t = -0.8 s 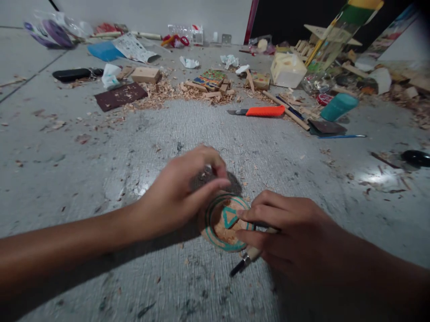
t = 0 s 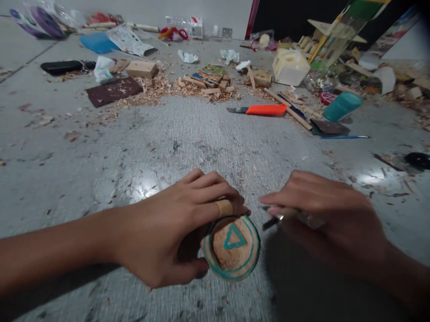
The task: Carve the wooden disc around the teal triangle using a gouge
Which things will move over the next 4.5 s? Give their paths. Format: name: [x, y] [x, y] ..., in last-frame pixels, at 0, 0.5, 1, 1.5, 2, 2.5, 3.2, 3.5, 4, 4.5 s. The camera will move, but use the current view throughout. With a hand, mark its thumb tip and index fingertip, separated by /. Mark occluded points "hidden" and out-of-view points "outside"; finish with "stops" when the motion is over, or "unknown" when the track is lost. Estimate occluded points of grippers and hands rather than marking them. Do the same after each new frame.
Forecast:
wooden disc with teal triangle and rings: [232, 244] [236, 243] [235, 241] [235, 241] [233, 241] [233, 243] [232, 245] [229, 224] [222, 181] [218, 202]
wooden-handled gouge: [302, 216] [322, 196] [348, 226] [331, 219] [331, 221] [333, 221] [343, 246] [364, 243] [380, 237] hidden
left hand: [205, 266]/[247, 217] [224, 283]/[250, 212] [228, 282]/[253, 210] [228, 281]/[251, 212] [228, 284]/[251, 212] [228, 288]/[253, 210] [229, 297]/[252, 211] [226, 258]/[243, 192] [183, 190]/[242, 182] [225, 210]/[233, 162]
right hand: [274, 210]/[261, 208] [311, 169]/[301, 160] [288, 211]/[277, 236] [284, 208]/[275, 233] [287, 217]/[279, 239] [283, 217]/[278, 240] [282, 246]/[281, 265] [330, 230]/[295, 243] [373, 220]/[323, 228] unknown

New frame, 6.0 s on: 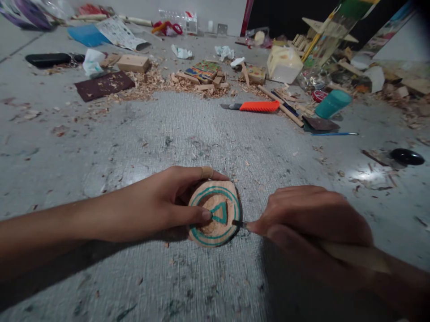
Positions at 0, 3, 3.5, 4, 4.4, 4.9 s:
wooden disc with teal triangle and rings: [215, 213] [220, 213] [216, 212] [220, 223] [222, 229] [222, 229]
wooden-handled gouge: [312, 245] [300, 246] [303, 223] [305, 202] [291, 246] [275, 241]
left hand: [218, 219]/[234, 186] [226, 231]/[216, 198] [223, 221]/[216, 198] [229, 243]/[226, 200] [238, 250]/[234, 204] [232, 240]/[235, 204]
right hand: [265, 232]/[256, 247] [275, 245]/[250, 224] unknown

